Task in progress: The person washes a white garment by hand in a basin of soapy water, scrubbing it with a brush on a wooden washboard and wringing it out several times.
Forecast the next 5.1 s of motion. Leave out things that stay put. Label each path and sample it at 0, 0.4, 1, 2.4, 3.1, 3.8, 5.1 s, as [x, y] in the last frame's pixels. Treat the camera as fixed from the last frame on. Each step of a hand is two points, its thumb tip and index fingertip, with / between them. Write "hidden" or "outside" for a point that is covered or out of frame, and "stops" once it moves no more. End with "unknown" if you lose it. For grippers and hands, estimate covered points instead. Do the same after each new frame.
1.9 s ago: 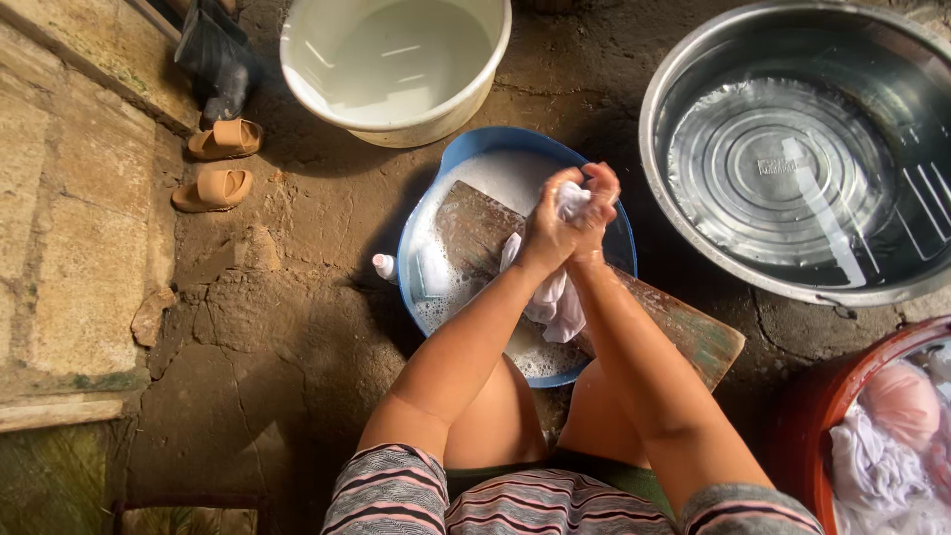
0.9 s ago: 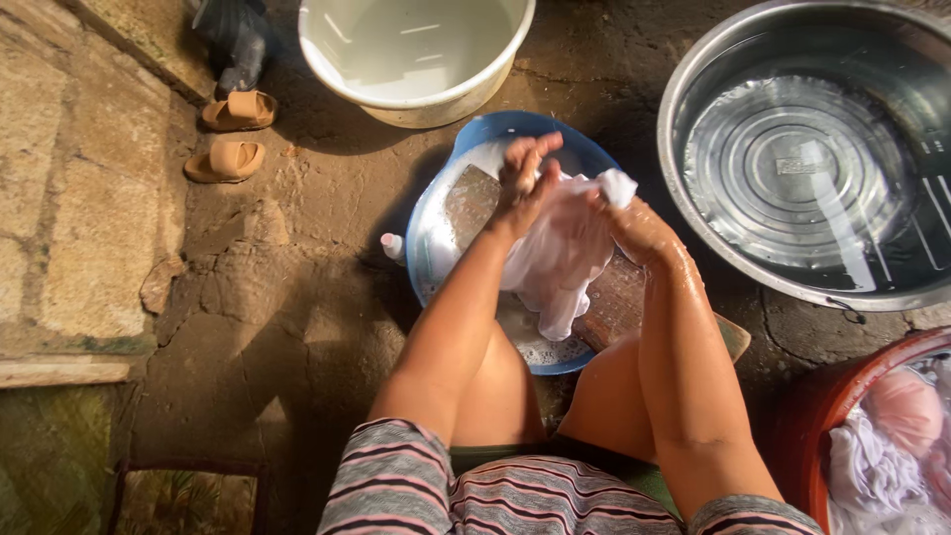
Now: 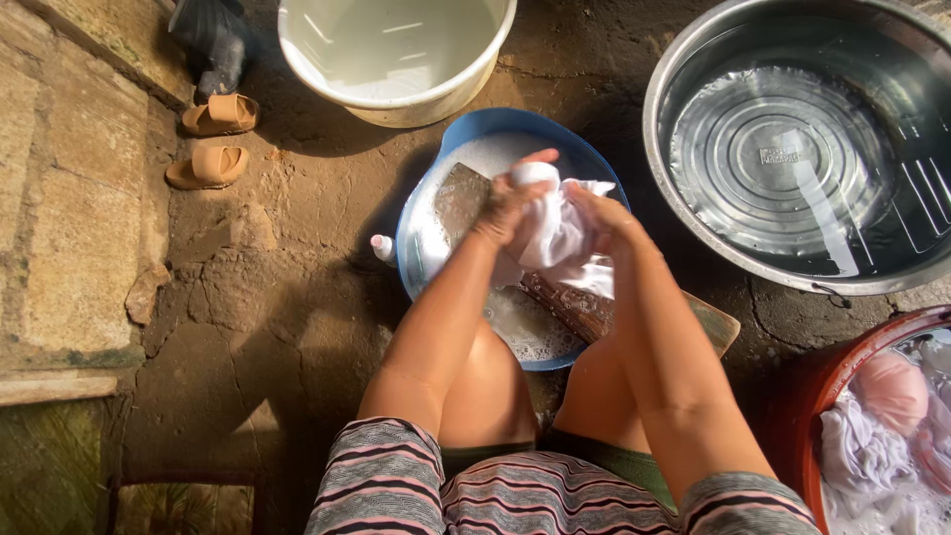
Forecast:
white garment: [559, 230] [554, 254] [539, 248] [539, 226] [556, 232] [533, 226] [524, 225]
left hand: [543, 195]/[545, 167] [564, 179]/[557, 191] [523, 159]/[514, 175] [461, 168]/[464, 158] [571, 186]/[559, 170] [581, 191]/[570, 193] [487, 170]/[498, 152]
right hand: [574, 187]/[565, 198] [553, 189]/[545, 198] [574, 173]/[548, 185] [612, 185]/[599, 163] [561, 175]/[557, 170] [544, 184]/[544, 185] [548, 245]/[547, 245]

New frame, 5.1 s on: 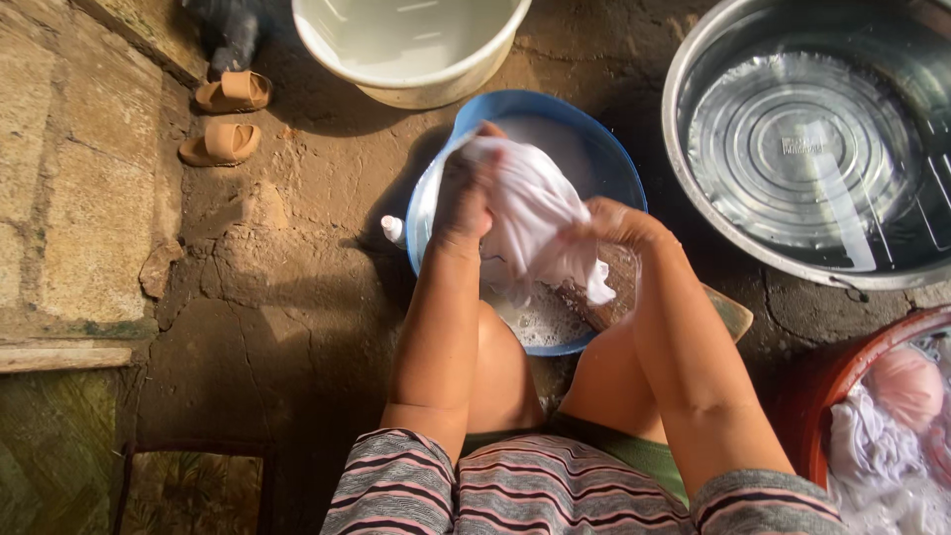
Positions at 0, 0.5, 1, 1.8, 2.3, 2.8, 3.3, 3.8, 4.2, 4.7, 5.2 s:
white garment: [535, 215] [545, 259] [554, 253] [555, 219] [554, 257] [557, 258] [556, 279] [569, 217] [569, 214] [584, 246] [566, 250]
left hand: [500, 159]/[511, 140] [570, 172]/[557, 179] [545, 167]/[555, 175] [565, 166]/[563, 171] [548, 160]/[553, 179] [579, 199]/[578, 169] [541, 160]/[550, 191] [498, 173]/[502, 157] [493, 161]/[496, 133] [523, 228]/[523, 220] [548, 177]/[543, 194]
right hand: [558, 236]/[557, 237] [559, 187]/[544, 197] [580, 155]/[572, 176] [588, 174]/[579, 186] [579, 180]/[573, 189] [550, 230]/[533, 223] [526, 252]/[525, 223] [658, 181]/[644, 159] [667, 170]/[650, 164] [730, 127]/[708, 147] [554, 222]/[553, 213]

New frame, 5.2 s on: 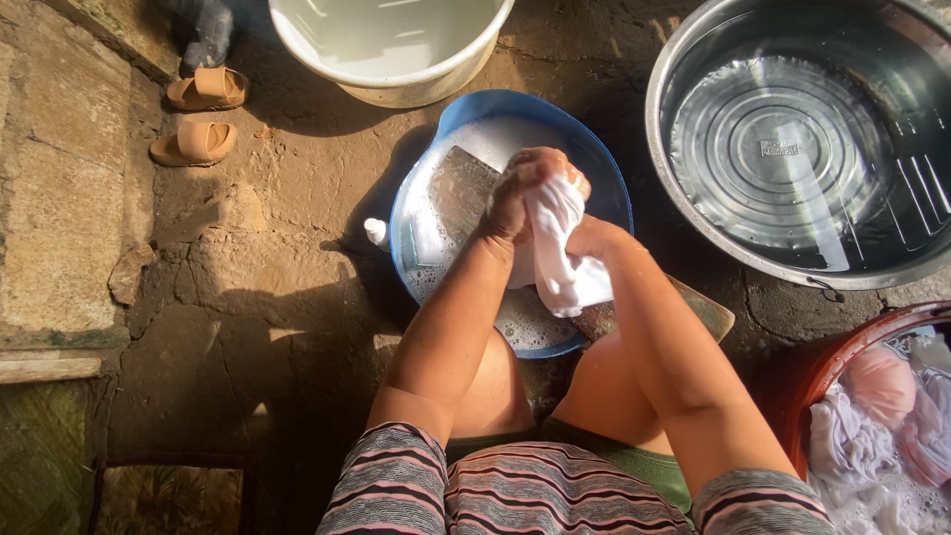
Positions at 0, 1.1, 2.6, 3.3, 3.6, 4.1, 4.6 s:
white garment: [559, 245] [562, 230] [549, 225] [549, 224] [546, 242] [541, 257] [554, 238]
left hand: [544, 171]/[537, 189] [535, 215]/[537, 194] [517, 166]/[523, 157] [516, 234]/[514, 180] [546, 230]/[553, 215] [520, 181]/[506, 165] [566, 192]/[570, 193]
right hand: [545, 218]/[543, 208] [609, 186]/[581, 178] [568, 205]/[577, 193] [559, 213]/[555, 203] [561, 231]/[564, 210] [581, 187]/[560, 194] [583, 185]/[562, 185]

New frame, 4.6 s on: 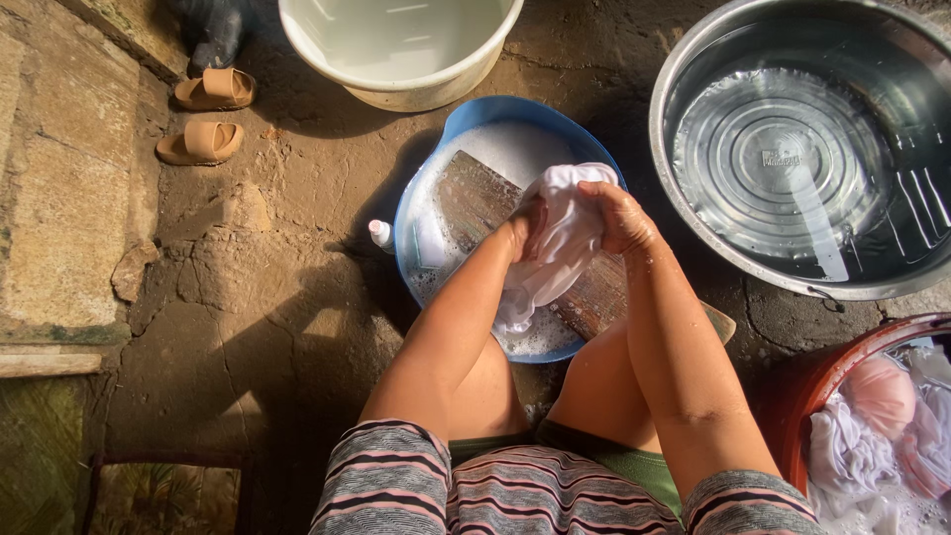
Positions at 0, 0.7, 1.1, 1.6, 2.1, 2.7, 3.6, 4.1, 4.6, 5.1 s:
white garment: [556, 238] [550, 231] [533, 246] [486, 223] [532, 303] [525, 264] [538, 264] stops
pale green scrub brush: [428, 241] [428, 241] [428, 241] [428, 241] [428, 241] [447, 213] [552, 185] [542, 177] [491, 181] [539, 172]
left hand: [568, 192]/[572, 193] [586, 188]/[573, 162] [571, 162]/[550, 171] [448, 117]/[452, 139] [523, 258]/[514, 267] [463, 253]/[436, 232] [547, 241]/[541, 210] [541, 225]/[527, 216] [498, 221]/[482, 220] [532, 222]/[516, 213]
right hand: [586, 184]/[565, 185] [572, 179]/[560, 184] [562, 175]/[550, 177] [500, 183]/[480, 193] [576, 261]/[564, 269] [572, 259]/[591, 263] [578, 243]/[585, 239] [581, 248]/[591, 244] [587, 256]/[595, 257] [584, 260]/[593, 254]

